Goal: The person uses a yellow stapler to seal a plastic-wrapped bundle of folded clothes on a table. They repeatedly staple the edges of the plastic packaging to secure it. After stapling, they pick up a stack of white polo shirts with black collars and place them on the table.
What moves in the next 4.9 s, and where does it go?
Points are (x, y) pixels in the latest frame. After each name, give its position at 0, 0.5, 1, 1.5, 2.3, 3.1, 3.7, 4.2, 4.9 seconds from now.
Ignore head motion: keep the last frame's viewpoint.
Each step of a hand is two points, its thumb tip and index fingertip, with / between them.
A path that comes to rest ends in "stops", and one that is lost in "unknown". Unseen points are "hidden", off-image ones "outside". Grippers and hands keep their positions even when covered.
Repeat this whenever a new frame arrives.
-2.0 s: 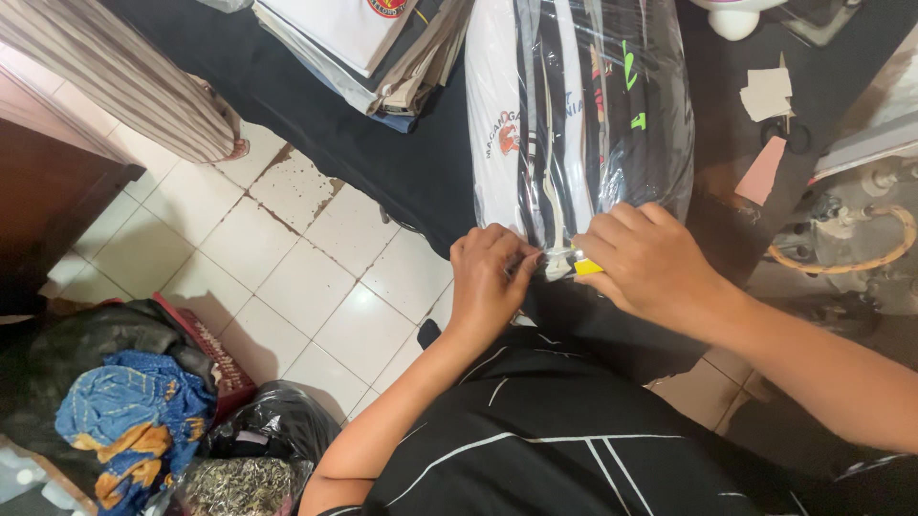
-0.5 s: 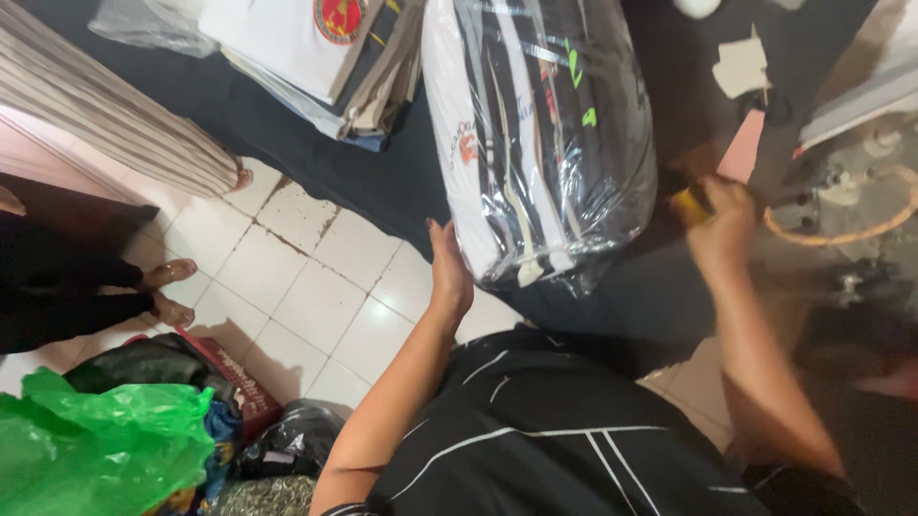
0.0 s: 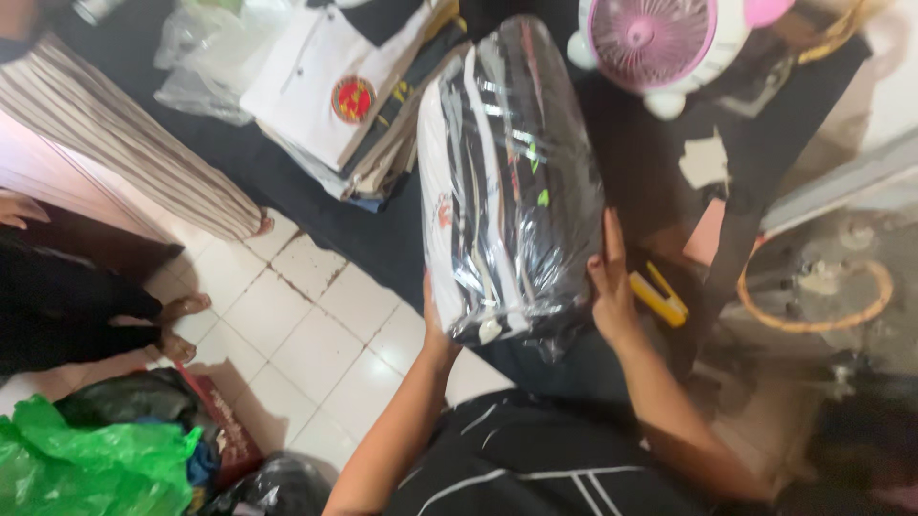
plastic-wrapped bundle of folded clothes: (511, 183) (538, 193) (587, 203) (591, 181) (576, 190) (573, 194) (514, 177) (528, 175) (562, 161)
left hand: (428, 269)/(457, 248) (431, 242)/(455, 228) (519, 203)/(509, 161) (436, 221)/(456, 205) (413, 219)/(440, 213) (503, 186)/(525, 230) (414, 143)/(442, 133) (424, 259)/(461, 185) (453, 351)/(488, 305)
right hand: (599, 261)/(612, 213) (633, 310)/(627, 268) (641, 331)/(635, 302) (624, 295)/(623, 244) (620, 296)/(643, 272) (558, 246)/(628, 229) (568, 317)/(566, 292) (580, 315)/(611, 286) (496, 343)/(511, 338)

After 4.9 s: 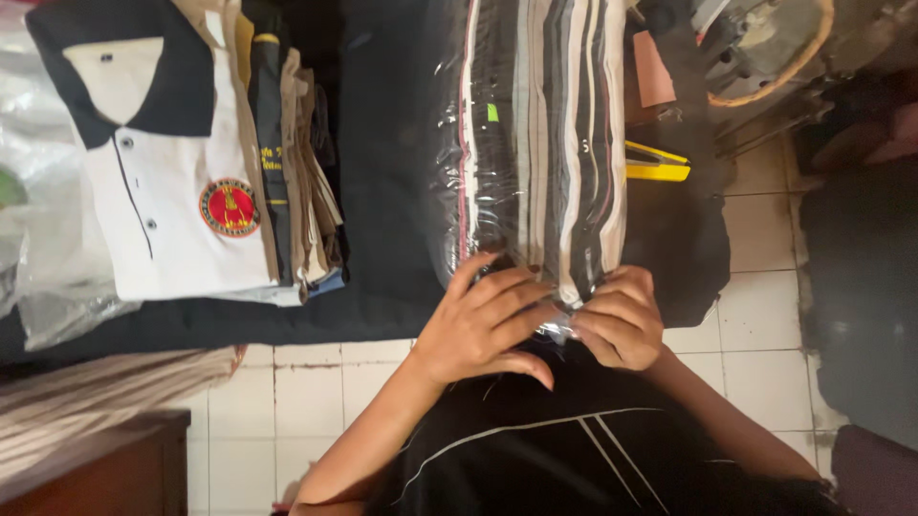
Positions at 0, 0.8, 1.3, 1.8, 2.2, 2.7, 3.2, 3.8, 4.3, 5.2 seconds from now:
plastic-wrapped bundle of folded clothes: (528, 132) (581, 131) (595, 135) (590, 129) (574, 127) (594, 135) (610, 163) (595, 170) (565, 165) (531, 156)
left hand: (543, 374)/(543, 312) (549, 301)/(529, 271) (540, 303)/(528, 293) (547, 315)/(541, 293) (530, 293)/(519, 278) (550, 320)/(541, 305) (541, 306)/(534, 303) (537, 309)/(530, 305) (535, 310)/(526, 303) (521, 312)/(518, 307)
right hand: (565, 328)/(576, 316) (553, 307)/(556, 296) (554, 322)/(564, 294) (557, 297)/(563, 292) (545, 308)/(553, 291) (559, 306)/(565, 304) (691, 312)/(704, 290) (613, 328)/(617, 299) (553, 327)/(551, 305) (549, 303)/(556, 301)

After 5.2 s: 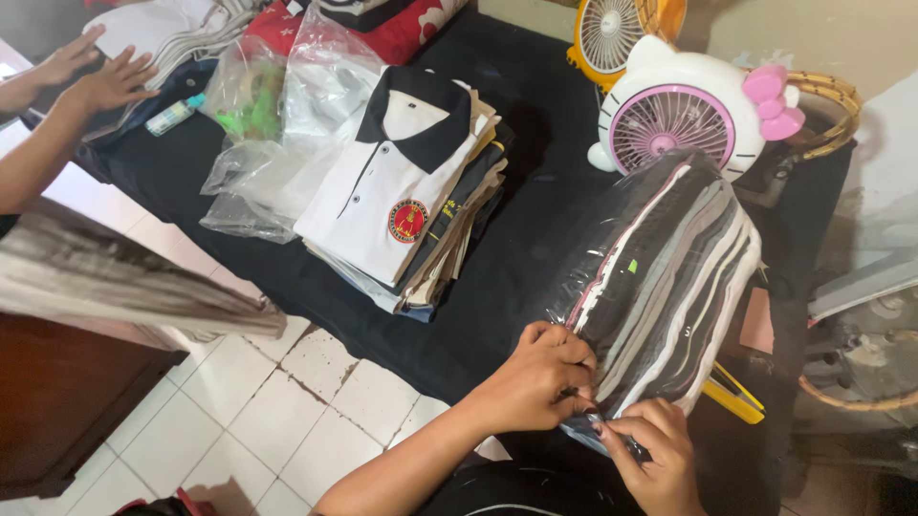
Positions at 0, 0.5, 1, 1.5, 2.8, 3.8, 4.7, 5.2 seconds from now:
plastic-wrapped bundle of folded clothes: (660, 291) (661, 293) (671, 299) (675, 300) (654, 292) (679, 301) (683, 307) (682, 295)
yellow stapler: (734, 394) (734, 394) (734, 394) (734, 394) (734, 394) (734, 394) (726, 396) (630, 428)
left hand: (581, 408)/(583, 401) (592, 407)/(587, 398) (598, 412)/(594, 399) (606, 413)/(602, 403) (599, 409)/(617, 377) (600, 402)/(615, 388) (615, 410)/(619, 399) (606, 406)/(618, 400)
right hand: (602, 427)/(609, 428) (604, 429)/(613, 425) (607, 438)/(614, 435) (618, 436)/(625, 437) (613, 422)/(621, 416) (620, 419)/(631, 420) (710, 399)/(736, 375) (605, 441)/(633, 388)

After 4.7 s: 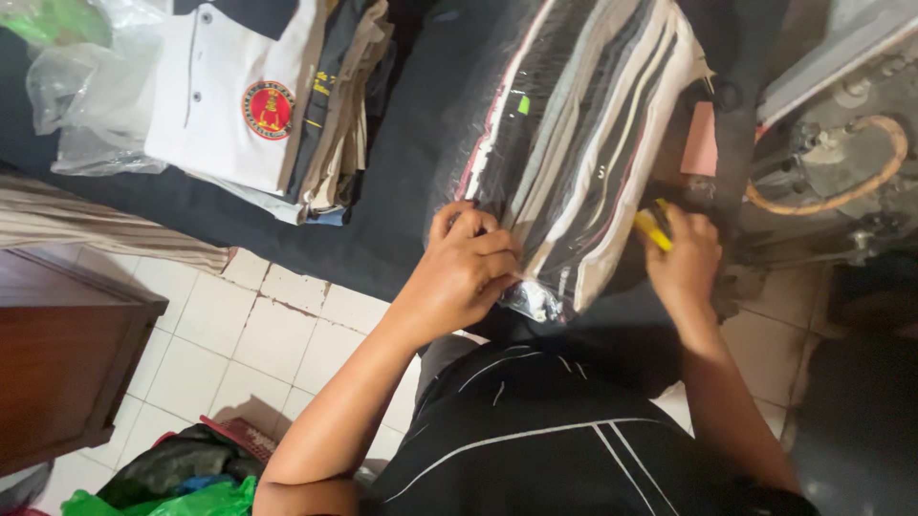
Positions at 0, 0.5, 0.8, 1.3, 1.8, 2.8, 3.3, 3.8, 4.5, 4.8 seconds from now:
plastic-wrapped bundle of folded clothes: (577, 146) (574, 130) (568, 133) (555, 134) (554, 124) (567, 128) (573, 122) (571, 115) (559, 134) (556, 133)
yellow stapler: (656, 226) (532, 297) (522, 296) (518, 290) (529, 283) (524, 286) (522, 285) (517, 290) (527, 291) (530, 287)
left hand: (514, 282)/(515, 271) (505, 280)/(516, 271) (511, 275)/(512, 264) (502, 276)/(508, 268) (483, 286)/(489, 253) (487, 276)/(470, 264) (473, 272)/(482, 246) (457, 276)/(471, 260) (464, 283)/(470, 268) (472, 280)/(471, 272)
right hand: (640, 233)/(666, 202) (509, 316)/(531, 254) (511, 316)/(529, 254) (510, 305)/(522, 260) (511, 290)/(522, 261) (507, 301)/(517, 246) (507, 300)/(518, 247) (504, 305)/(515, 255) (512, 299)/(523, 250) (514, 296)/(525, 245)

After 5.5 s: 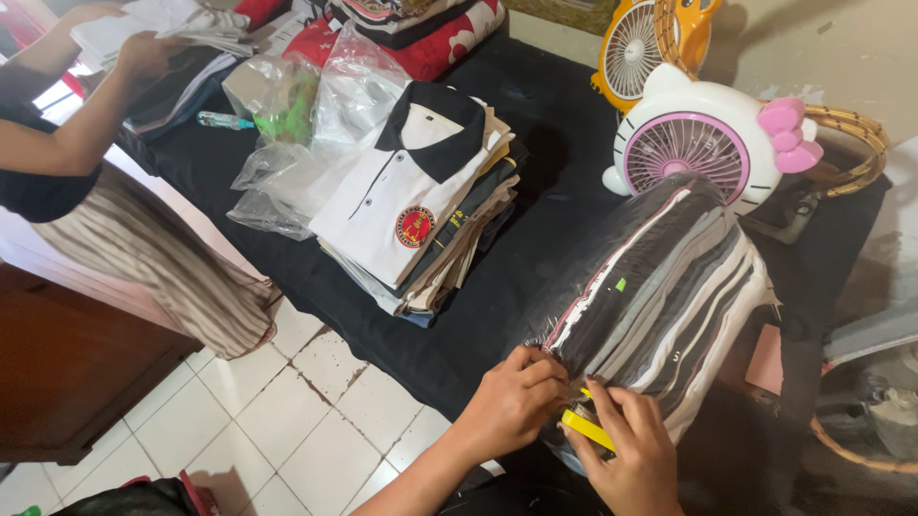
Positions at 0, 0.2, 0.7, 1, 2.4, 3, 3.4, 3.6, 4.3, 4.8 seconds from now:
yellow stapler: (588, 421) (587, 422) (580, 424) (578, 424) (578, 419) (587, 414) (592, 416) (590, 414) (591, 417) (702, 416)
left hand: (559, 406)/(562, 397) (556, 405)/(566, 393) (558, 403)/(566, 392) (552, 403)/(563, 391) (555, 396)/(550, 389) (558, 397)/(553, 386) (565, 405)/(560, 388) (563, 398)/(558, 386) (569, 396)/(564, 386) (596, 416)/(582, 394)
right hand: (567, 429)/(592, 381) (565, 428)/(589, 379) (561, 429)/(582, 381) (559, 428)/(577, 380) (553, 420)/(565, 381) (560, 413)/(569, 387) (565, 411)/(572, 385) (564, 413)/(573, 386) (569, 415)/(579, 382) (694, 427)/(713, 394)

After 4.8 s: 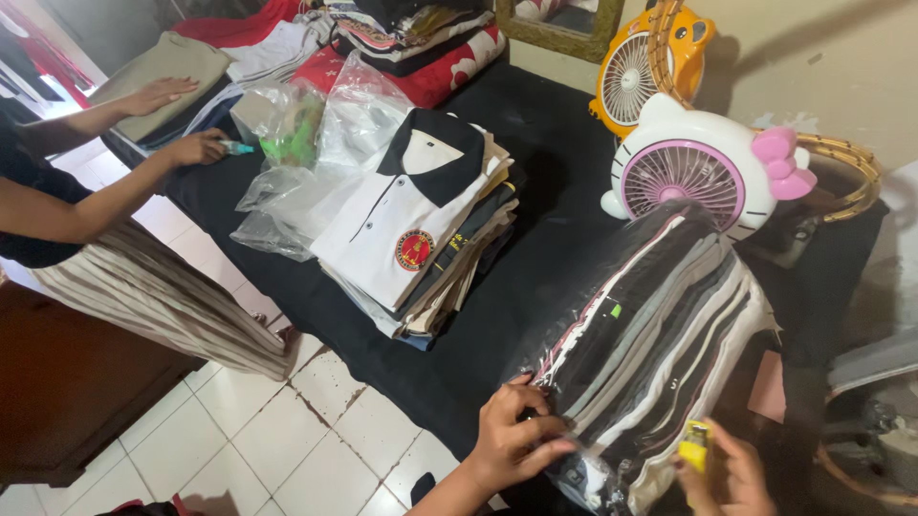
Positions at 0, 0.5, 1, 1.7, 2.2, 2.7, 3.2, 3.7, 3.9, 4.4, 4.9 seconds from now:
plastic-wrapped bundle of folded clothes: (648, 344) (654, 350) (658, 348) (636, 361) (630, 360) (589, 354) (508, 299) (517, 314) (535, 317) (538, 322) (545, 329)
yellow stapler: (696, 447) (716, 465) (711, 435) (700, 425) stops
left hand: (575, 449)/(561, 426) (575, 439)/(558, 430) (579, 439)/(559, 428) (481, 346)/(488, 320) (492, 356)/(513, 344) (459, 376)/(488, 370) (437, 372)/(469, 363) (473, 411)/(526, 420) (515, 467)/(540, 487) (403, 403)/(411, 389) (525, 461)/(521, 439)
right hand: (681, 461)/(701, 427) (716, 439)/(755, 428) (717, 429)/(749, 409) (691, 444)/(720, 411) (688, 440)/(700, 408) (625, 464)/(673, 416) (506, 423)/(510, 358) (535, 421)/(541, 365) (584, 423)/(585, 379) (626, 474)/(625, 454) (597, 493)/(603, 483)

